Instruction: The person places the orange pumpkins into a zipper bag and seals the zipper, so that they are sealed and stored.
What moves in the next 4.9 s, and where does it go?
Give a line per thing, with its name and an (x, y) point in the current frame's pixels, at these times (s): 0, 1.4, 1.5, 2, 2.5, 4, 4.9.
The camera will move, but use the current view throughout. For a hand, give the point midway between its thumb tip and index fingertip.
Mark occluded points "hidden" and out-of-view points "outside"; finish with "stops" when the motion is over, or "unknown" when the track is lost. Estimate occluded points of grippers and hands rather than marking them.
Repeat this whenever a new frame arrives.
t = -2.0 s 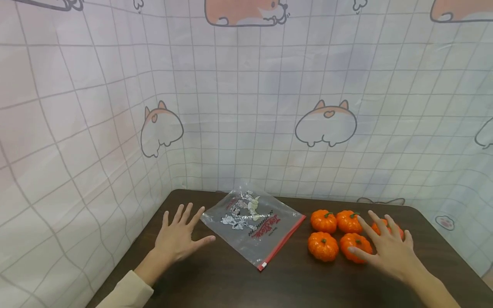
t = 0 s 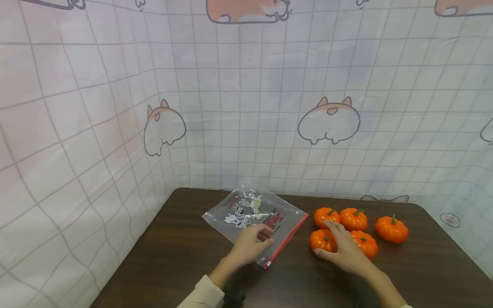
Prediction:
clear zipper bag with red seal: (255, 219) (253, 220) (252, 220) (253, 221) (253, 220) (246, 214) (248, 212)
small orange pumpkin: (322, 242) (314, 246) (314, 246) (315, 246) (316, 242) (313, 238) (311, 238)
left hand: (272, 234) (267, 254) (267, 253) (266, 255) (264, 245) (257, 234) (260, 228)

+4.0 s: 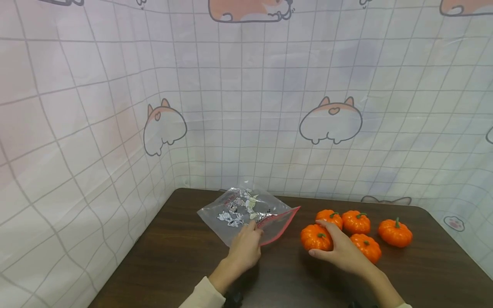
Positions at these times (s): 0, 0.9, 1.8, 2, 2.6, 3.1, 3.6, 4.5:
clear zipper bag with red seal: (248, 215) (250, 213) (262, 211) (264, 211) stops
small orange pumpkin: (316, 239) (314, 239) (306, 239) (303, 237) (298, 228) (292, 231) (287, 236) (284, 236)
left hand: (259, 235) (262, 228) (266, 224) (268, 224) (275, 222) (276, 223) (276, 225) (278, 227)
right hand: (310, 230) (309, 231) (300, 232) (297, 231) (293, 223) (289, 226) (284, 232) (284, 232)

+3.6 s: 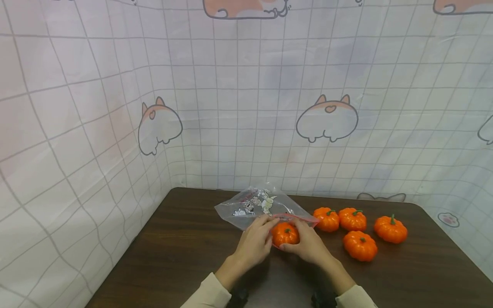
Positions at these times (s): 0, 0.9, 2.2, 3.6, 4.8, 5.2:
right hand: (282, 230) (282, 230) (304, 217) (358, 234) stops

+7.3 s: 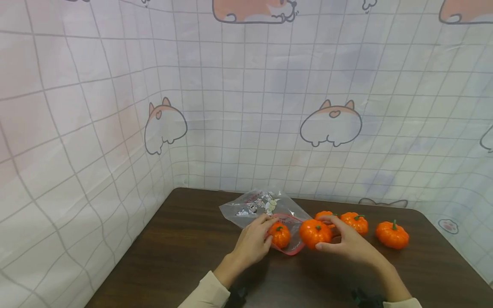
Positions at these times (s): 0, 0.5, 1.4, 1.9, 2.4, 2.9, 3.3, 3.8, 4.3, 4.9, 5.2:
small orange pumpkin: (279, 235) (279, 235) (279, 235) (278, 232) (266, 223) (265, 223) (261, 223) (259, 223) (255, 219) stops
small orange pumpkin: (315, 234) (307, 242) (298, 243) (294, 242) (291, 241) (290, 241) (288, 240) (287, 240) (285, 239) (281, 236) (281, 236)
right hand: (315, 227) (305, 235) (296, 237) (293, 235) (290, 235) (288, 237) (287, 236) (286, 237) (285, 235) (292, 239) (303, 231)

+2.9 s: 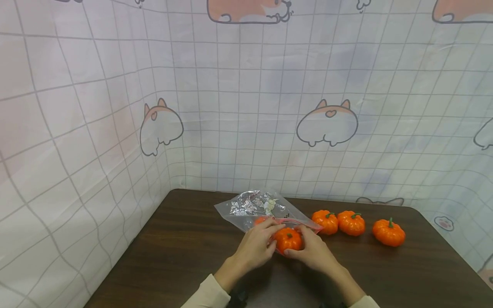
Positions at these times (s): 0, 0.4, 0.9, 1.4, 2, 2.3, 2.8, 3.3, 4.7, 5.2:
small orange pumpkin: (262, 223) (258, 223) (256, 223) (250, 218) stops
small orange pumpkin: (287, 241) (285, 240) (284, 240) (282, 239) (277, 236) stops
left hand: (279, 230) (279, 229) (278, 229) (278, 229) (277, 228) (274, 226) (272, 224) (269, 222) stops
right hand: (286, 237) (284, 236) (283, 237) (283, 235) (290, 238) (300, 230) (323, 211) (331, 212) (319, 221) (320, 226)

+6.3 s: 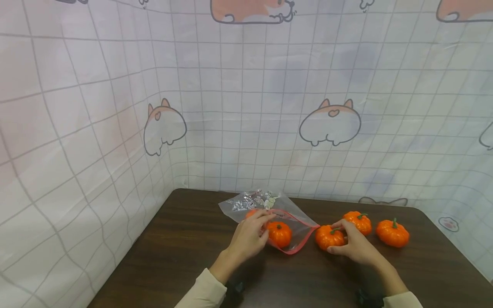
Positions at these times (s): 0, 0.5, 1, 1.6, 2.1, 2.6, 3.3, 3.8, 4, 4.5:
small orange pumpkin: (279, 235) (279, 235) (279, 235) (279, 235) (279, 235) (279, 235) (279, 235) (275, 232) (275, 231) (271, 228)
small orange pumpkin: (330, 238) (332, 234) (336, 227) (325, 229) (313, 237) (307, 242) (298, 247) (293, 245) (290, 244) (285, 240)
right hand: (325, 233) (328, 229) (332, 222) (322, 226) (311, 233) (303, 239) (296, 243) (289, 241) (287, 239) (280, 234)

